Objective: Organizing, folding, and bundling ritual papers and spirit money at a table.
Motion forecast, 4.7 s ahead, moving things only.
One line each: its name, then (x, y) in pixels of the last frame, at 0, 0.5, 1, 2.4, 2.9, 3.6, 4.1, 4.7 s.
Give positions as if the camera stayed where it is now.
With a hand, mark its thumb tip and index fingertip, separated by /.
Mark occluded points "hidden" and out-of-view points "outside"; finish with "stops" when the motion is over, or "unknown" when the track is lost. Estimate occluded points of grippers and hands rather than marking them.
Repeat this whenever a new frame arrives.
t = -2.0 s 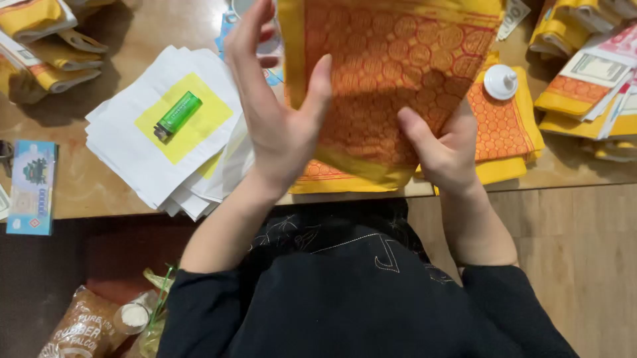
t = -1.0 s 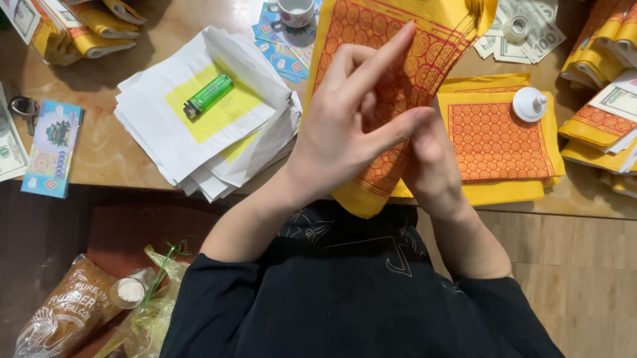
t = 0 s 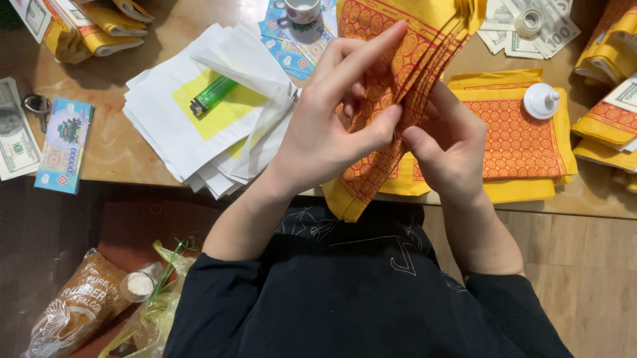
sheaf of yellow and red joss paper: (398, 89) (399, 89) (399, 90) (396, 96) (399, 97) (396, 104) (395, 105) (423, 94)
left hand: (393, 116)/(392, 36) (401, 123)/(396, 35) (403, 122)/(396, 33) (389, 119)/(393, 43) (405, 127)/(392, 36) (386, 116)/(390, 46) (387, 124)/(396, 40) (387, 104)/(411, 66)
right hand: (411, 132)/(418, 72) (408, 130)/(414, 67) (407, 127)/(411, 68) (409, 129)/(410, 80) (414, 124)/(442, 68) (415, 124)/(411, 83) (411, 125)/(417, 84) (430, 136)/(444, 98)

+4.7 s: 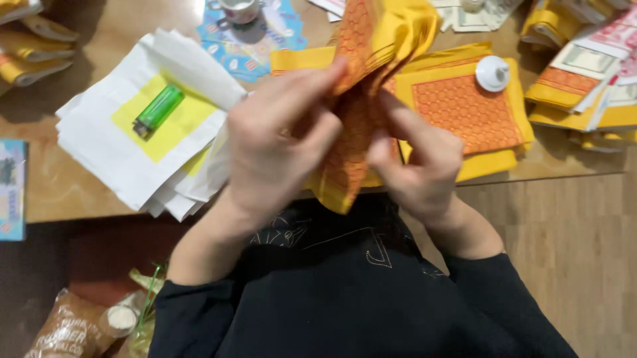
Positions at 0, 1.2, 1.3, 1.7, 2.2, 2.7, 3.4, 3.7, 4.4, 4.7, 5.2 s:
small white ceramic lid: (493, 74) (517, 81) (518, 81) (582, 76) (552, 102) (517, 83) (501, 85) stops
sheaf of yellow and red joss paper: (363, 89) (428, 70) (441, 66) (579, 20) (482, 117) (474, 123) stops
sheaf of yellow and red joss paper: hidden (345, 114) (345, 114) (345, 114) (345, 114) (345, 114) (333, 121) (333, 120) (386, 167) (338, 109) (348, 101)
left hand: (325, 107)/(338, 66) (386, 67)/(412, 21) (409, 62)/(437, 19) (520, 72)/(581, 24) (488, 178)/(492, 161) (457, 207)/(481, 186) (342, 188)/(340, 175) (342, 175)/(337, 171) (336, 201)/(345, 165) (334, 122)/(334, 102) (365, 137)/(339, 67)
right hand: (382, 130)/(387, 90) (517, 84)/(522, 64) (517, 88)/(517, 67) (595, 82)/(599, 69) (562, 110)/(568, 97) (518, 90)/(544, 61) (410, 188)/(400, 177) (411, 191)/(400, 179) (405, 171)/(414, 147) (404, 96)/(444, 32) (357, 158)/(367, 98)

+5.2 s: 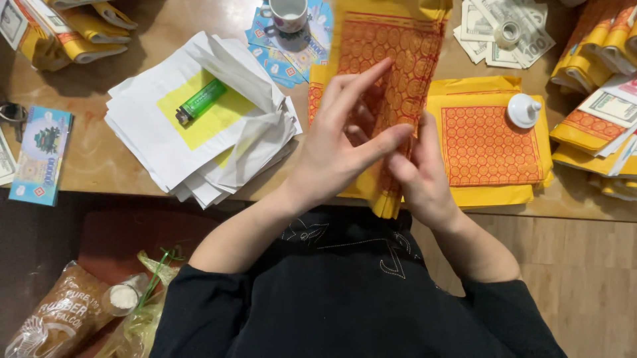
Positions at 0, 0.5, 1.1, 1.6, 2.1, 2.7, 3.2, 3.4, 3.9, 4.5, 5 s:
sheaf of yellow and red joss paper: (390, 99) (404, 109) (408, 113) (407, 113) (408, 114) (410, 112) (416, 113) stops
left hand: (404, 134)/(389, 65) (395, 137)/(386, 79) (406, 154)/(397, 82) (401, 152)/(395, 87) (391, 142)/(395, 92) (399, 150)/(398, 90) (396, 152)/(399, 95) (400, 152)/(402, 93) (395, 149)/(402, 99) (390, 150)/(403, 101) (385, 146)/(404, 102)
right hand: (388, 156)/(405, 101) (403, 133)/(400, 106) (410, 134)/(412, 101) (410, 135)/(411, 100) (414, 139)/(413, 100) (406, 130)/(412, 101) (402, 136)/(416, 99) (406, 133)/(418, 98) (413, 133)/(424, 96) stops

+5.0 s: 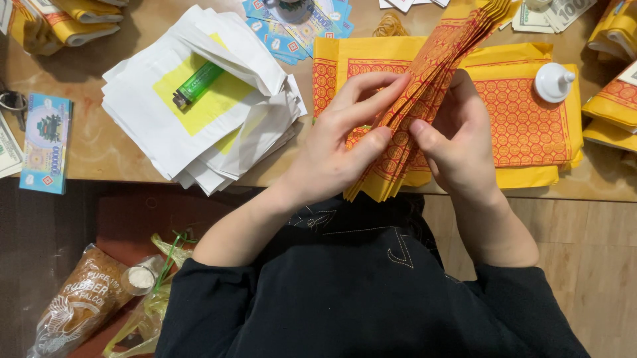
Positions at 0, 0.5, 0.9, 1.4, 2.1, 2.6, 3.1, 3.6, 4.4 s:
small white ceramic lid: (553, 83) (553, 83) (553, 83) (553, 83) (553, 83) hidden hidden hidden (612, 103)
sheaf of yellow and red joss paper: (420, 97) (420, 98) (420, 99) (416, 99) (433, 102) (417, 81) (546, 115) (539, 122) (520, 122)
left hand: (383, 135)/(403, 85) (385, 139)/(404, 85) (383, 134)/(402, 87) (394, 143)/(406, 77) (387, 122)/(402, 79) (364, 80)/(372, 47) (514, 151)/(560, 118) (495, 135)/(517, 115) (524, 170)/(546, 148)
right hand: (417, 124)/(428, 80) (416, 123)/(427, 77) (417, 124)/(428, 81) (413, 123)/(426, 88) (408, 143)/(422, 113) (554, 116)/(561, 96) (577, 112)/(579, 113) (569, 100)/(569, 80) (601, 118)/(614, 103)

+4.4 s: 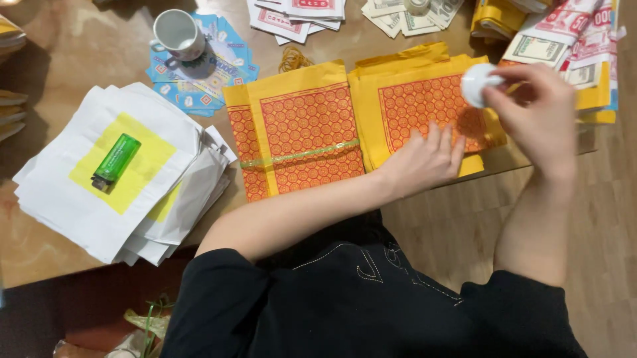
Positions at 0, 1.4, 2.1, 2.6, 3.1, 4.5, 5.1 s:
small white ceramic lid: (482, 86) (415, 111) stops
sheaf of yellow and red joss paper: (428, 111) (405, 142) stops
sheaf of yellow and red joss paper: (309, 134) (290, 174) (245, 136) (248, 161) (263, 166) (250, 177) (281, 168)
left hand: (446, 153)/(458, 129) (268, 201)/(264, 195) (296, 186)/(221, 121) (258, 152)/(234, 105) (279, 191)/(251, 122) (255, 183)/(246, 127) (270, 180)/(261, 118)
right hand: (490, 93)/(497, 78) (357, 180)/(330, 168) (283, 173)/(286, 128) (288, 160)/(273, 108) (287, 152)/(286, 82) (283, 165)/(285, 84) (320, 169)/(312, 128)

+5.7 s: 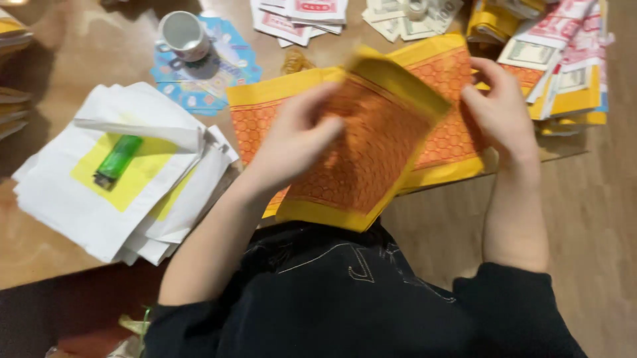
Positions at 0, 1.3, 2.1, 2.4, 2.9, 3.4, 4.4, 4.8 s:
small white ceramic lid: hidden (512, 113) (464, 86) (440, 92) stops
sheaf of yellow and red joss paper: (363, 144) (434, 123) (417, 121) stops
sheaf of yellow and red joss paper: hidden (288, 148) (288, 148) (288, 148) (286, 146) (292, 170) (275, 126) (280, 125)
left hand: (338, 122)/(349, 88) (447, 84)/(460, 64) (356, 206)/(363, 189) (284, 232)/(291, 197) (284, 212)/(283, 205) (275, 243)/(271, 236) (290, 184)/(255, 118) (284, 188)/(257, 121)
right hand: (466, 84)/(460, 63) (525, 115)/(533, 100) (465, 90)/(479, 62) (393, 155)/(383, 143) (343, 191)/(329, 173) (343, 208)/(325, 199) (290, 207)/(291, 129) (306, 191)/(307, 125)

